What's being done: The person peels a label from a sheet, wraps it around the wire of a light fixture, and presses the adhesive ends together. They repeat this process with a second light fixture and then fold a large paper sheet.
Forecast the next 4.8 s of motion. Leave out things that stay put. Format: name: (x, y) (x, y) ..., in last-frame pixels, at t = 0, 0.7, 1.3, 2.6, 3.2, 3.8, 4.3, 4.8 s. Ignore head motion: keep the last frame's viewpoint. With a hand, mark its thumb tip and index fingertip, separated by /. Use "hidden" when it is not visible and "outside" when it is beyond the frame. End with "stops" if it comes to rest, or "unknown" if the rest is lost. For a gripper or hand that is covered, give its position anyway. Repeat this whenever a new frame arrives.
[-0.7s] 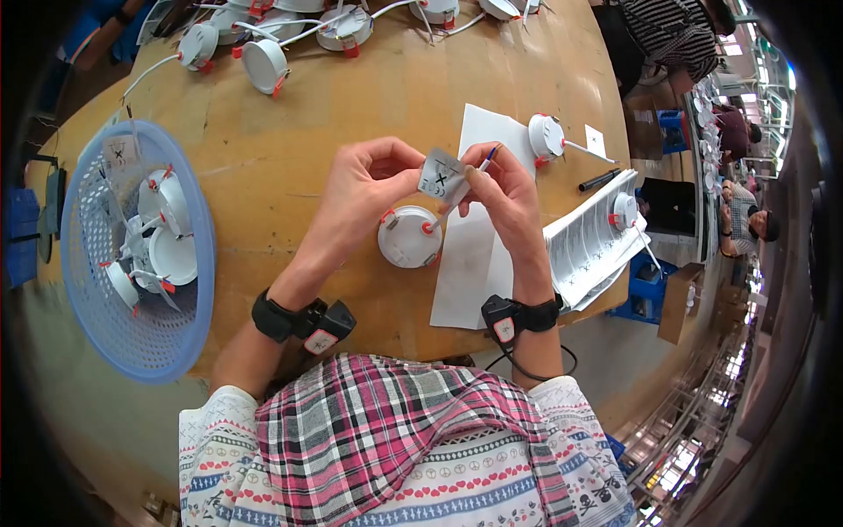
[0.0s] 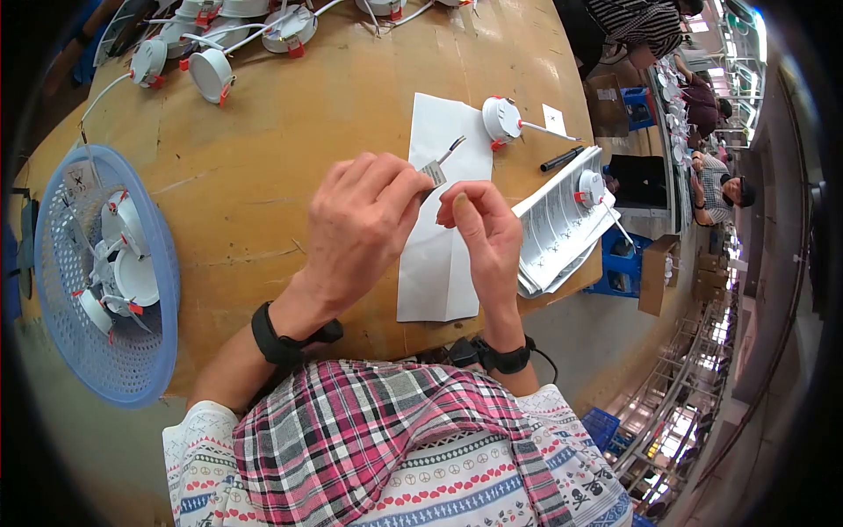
white round light fixture with wire: hidden hidden (378, 235) (358, 244) (360, 240) (353, 241) (360, 244) (375, 239)
silver printed label: (432, 174) (437, 182) (429, 192) (381, 171) (377, 169) (375, 176) (376, 174) (386, 176)
left hand: (411, 192)/(422, 185) (420, 203)/(427, 194) (414, 198)/(421, 188) (365, 160)/(369, 156) (358, 155)/(363, 146) (355, 158)/(364, 148) (354, 160)/(361, 149) (363, 164)/(369, 153)
right hand: (454, 201)/(447, 198) (444, 210)/(445, 201) (430, 212)/(436, 204) (449, 225)/(443, 222) (421, 153)/(412, 152) (418, 169)/(408, 166) (410, 172)/(414, 163) (416, 171)/(425, 160)

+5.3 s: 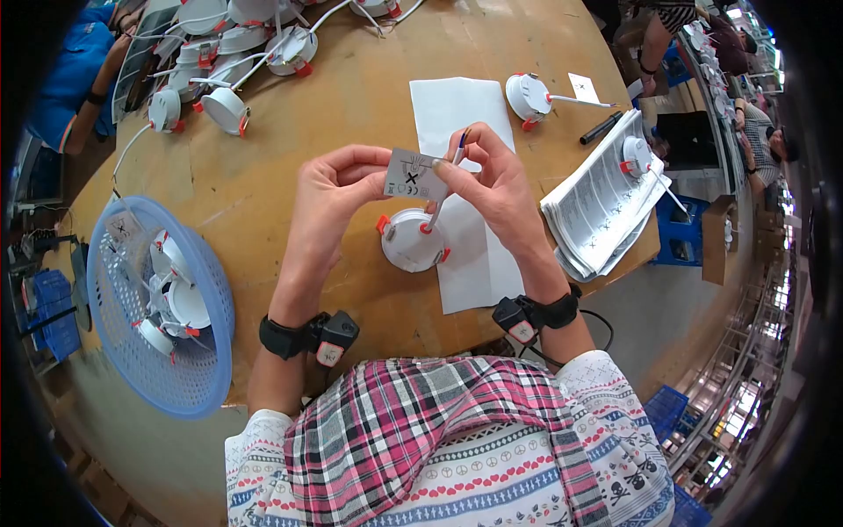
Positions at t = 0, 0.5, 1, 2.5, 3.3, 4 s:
silver printed label: (414, 177) (418, 177) (422, 176) (424, 169) (423, 174) (415, 155)
left hand: (392, 174)/(395, 160) (398, 174)/(398, 160) (401, 176)/(401, 161) (403, 173)/(392, 152) (402, 166)/(400, 168) (395, 153)/(393, 153)
right hand: (442, 169)/(455, 155) (444, 170)/(454, 154) (447, 169)/(458, 153) (447, 165)/(444, 147) (452, 185)/(464, 198) (486, 137)/(469, 127)

